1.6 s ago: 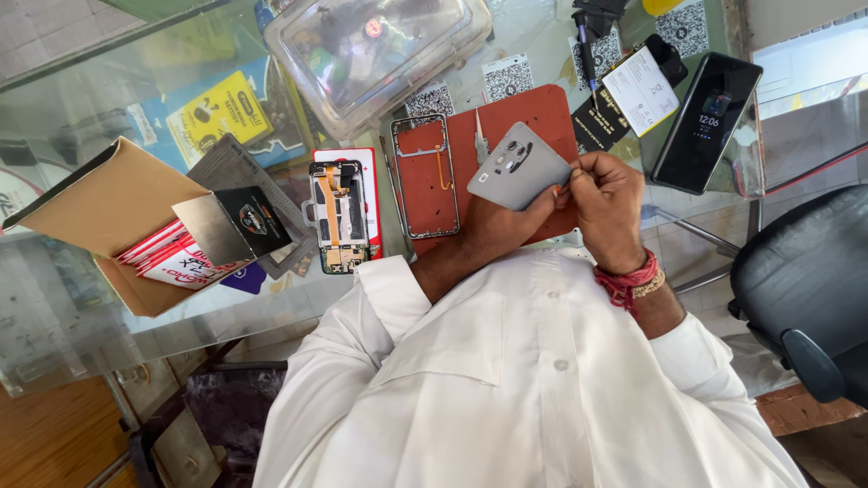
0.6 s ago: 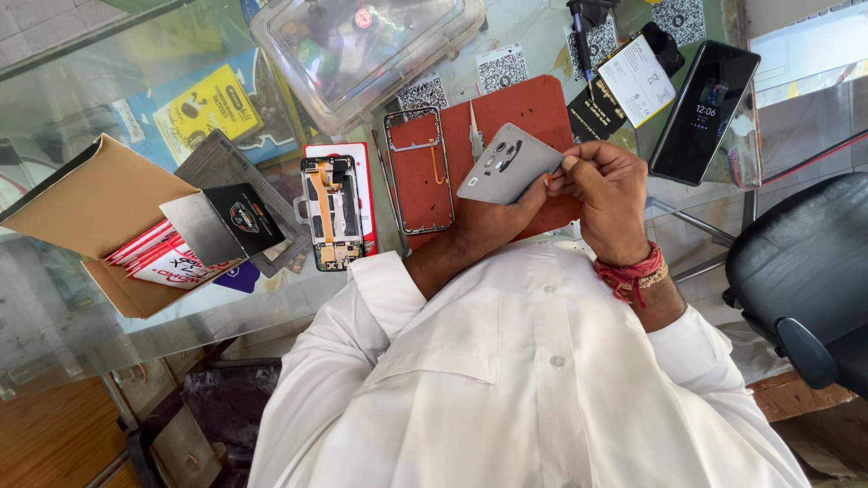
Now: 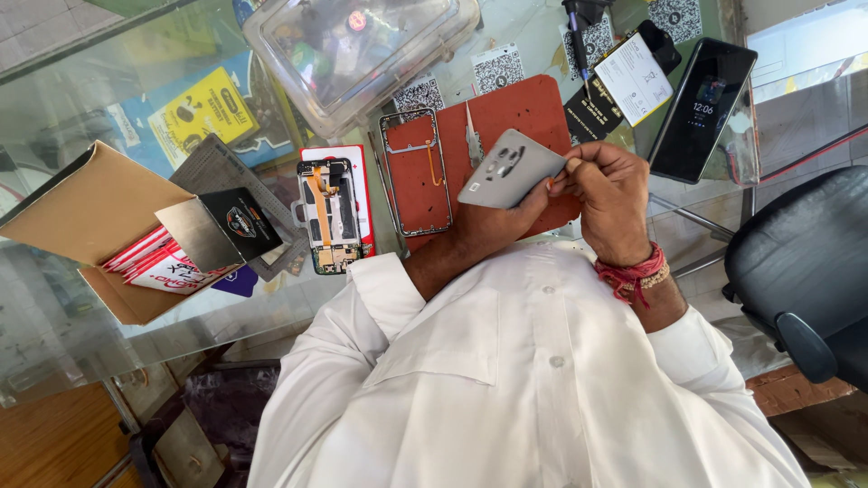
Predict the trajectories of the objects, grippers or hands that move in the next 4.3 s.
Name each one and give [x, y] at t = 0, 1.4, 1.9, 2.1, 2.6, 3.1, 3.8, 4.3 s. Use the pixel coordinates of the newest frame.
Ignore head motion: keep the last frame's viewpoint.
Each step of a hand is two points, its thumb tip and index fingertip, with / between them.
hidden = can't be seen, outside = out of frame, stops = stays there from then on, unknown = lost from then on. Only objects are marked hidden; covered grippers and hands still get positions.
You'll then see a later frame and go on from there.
grey phone back cover: [511, 171] [500, 153] [503, 151] [499, 148] [500, 145] [499, 150] [505, 151] [500, 142]
left hand: [545, 185]/[543, 174] [544, 167]/[542, 159] [544, 170]/[540, 156] [542, 168]/[539, 156] [544, 168]/[539, 156] [545, 172]/[537, 160] [545, 174]/[539, 159] [543, 167]/[540, 156]
right hand: [575, 161]/[562, 162] [559, 174]/[548, 175] [555, 176]/[553, 182] [557, 176]/[550, 176] [555, 178]/[550, 180] [551, 174]/[547, 179] [558, 178]/[560, 181] [557, 173]/[553, 173]

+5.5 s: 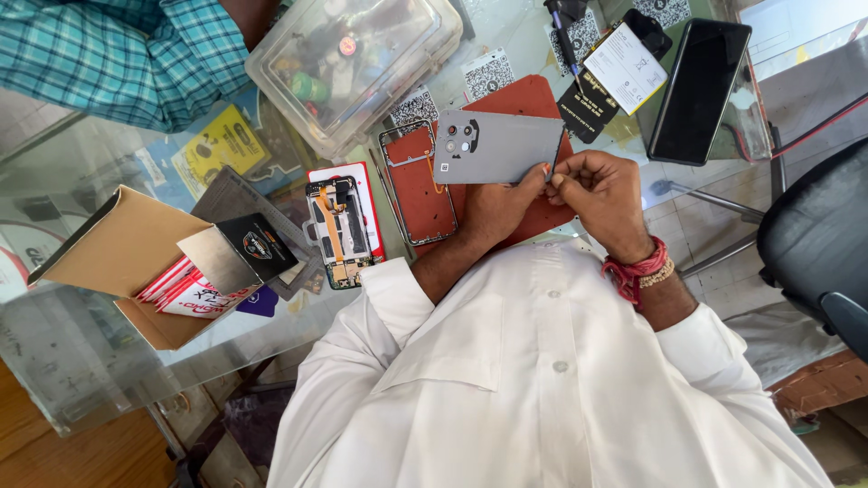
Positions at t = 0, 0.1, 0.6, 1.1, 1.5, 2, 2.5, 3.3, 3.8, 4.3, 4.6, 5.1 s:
grey phone back cover: [498, 148] [502, 150] [496, 150] [499, 151] [502, 153] [503, 150] [381, 142] [378, 163] [471, 142] [498, 142] [502, 145] [492, 141]
left hand: [544, 169]/[540, 164] [545, 170]/[541, 162] [544, 169]/[544, 161] [547, 168]/[545, 160] [546, 169]/[543, 164] [544, 169]/[540, 162] [449, 141]/[451, 139] [442, 161]/[444, 155] [518, 159]/[524, 154] [545, 158]/[550, 152] [549, 163]/[547, 153] [539, 160]/[539, 152]
right hand: [561, 175]/[554, 176] [560, 175]/[553, 178] [563, 169]/[557, 169] [563, 166]/[555, 169] [558, 171]/[554, 174] [557, 172]/[554, 175] [546, 192]/[541, 206] [530, 123]/[527, 98] [596, 146]/[581, 157] [567, 168]/[562, 166] [561, 170]/[556, 174] [562, 163]/[555, 163]

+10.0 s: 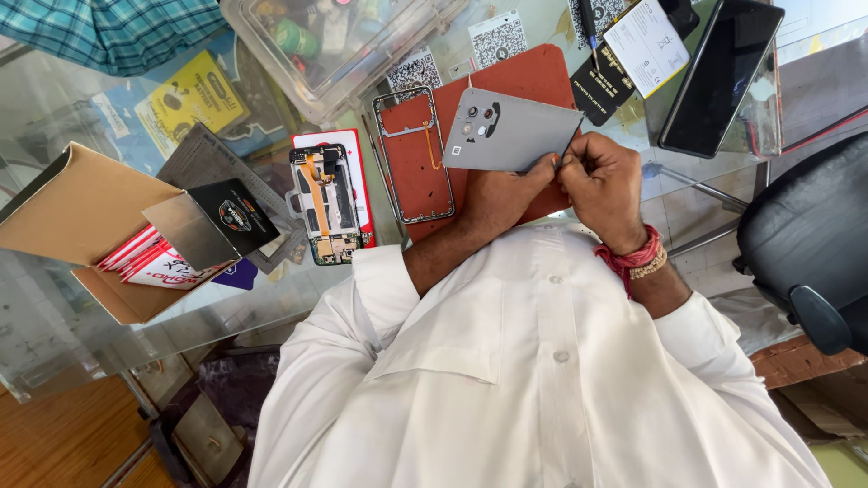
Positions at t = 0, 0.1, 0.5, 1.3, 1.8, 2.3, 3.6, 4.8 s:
grey phone back cover: [513, 133] [511, 130] [501, 129] [506, 130] [502, 131] [504, 138] [502, 138] [493, 134]
right hand: [565, 156]/[563, 168] [571, 157]/[565, 168] [582, 142]/[573, 160] [565, 158]/[560, 159] [565, 155]/[558, 161] [567, 155]/[559, 163] [569, 157]/[558, 157] [607, 156]/[589, 173]

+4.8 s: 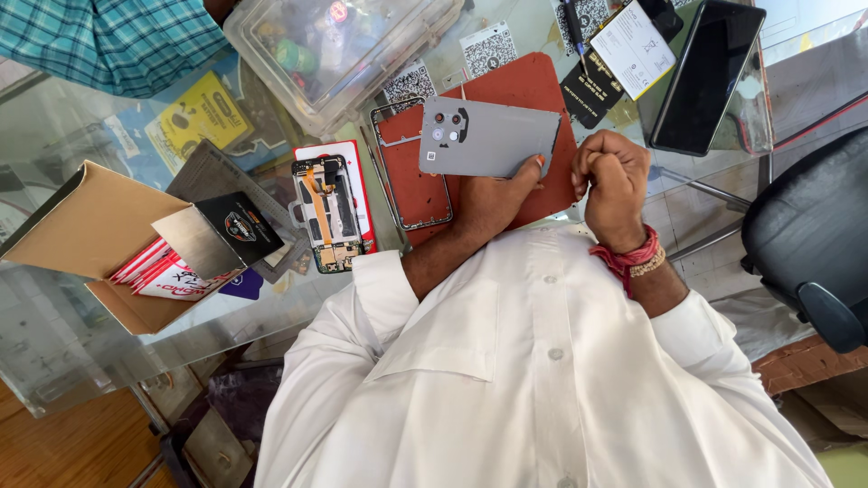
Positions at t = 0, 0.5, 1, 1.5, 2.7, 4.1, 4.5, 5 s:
right hand: [599, 155]/[583, 172] [553, 165]/[550, 164] [556, 166]/[549, 172] [576, 147]/[572, 154] [559, 156]/[585, 121] [557, 151]/[580, 120] [560, 148]/[585, 126] [559, 148]/[585, 126]

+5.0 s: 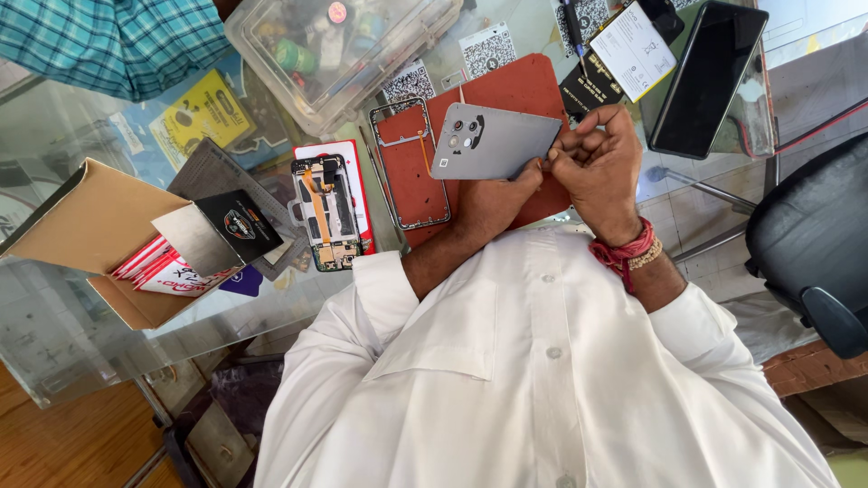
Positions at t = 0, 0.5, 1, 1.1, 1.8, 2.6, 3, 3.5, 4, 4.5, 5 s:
right hand: [556, 149]/[582, 127] [555, 151]/[578, 129] [557, 151]/[579, 131] [557, 151]/[582, 132] [579, 139]/[563, 141] [572, 147]/[561, 156] [567, 144]/[563, 153] [563, 150]/[554, 154] [557, 153]/[552, 157] [559, 144]/[551, 147] [555, 146]/[548, 149]

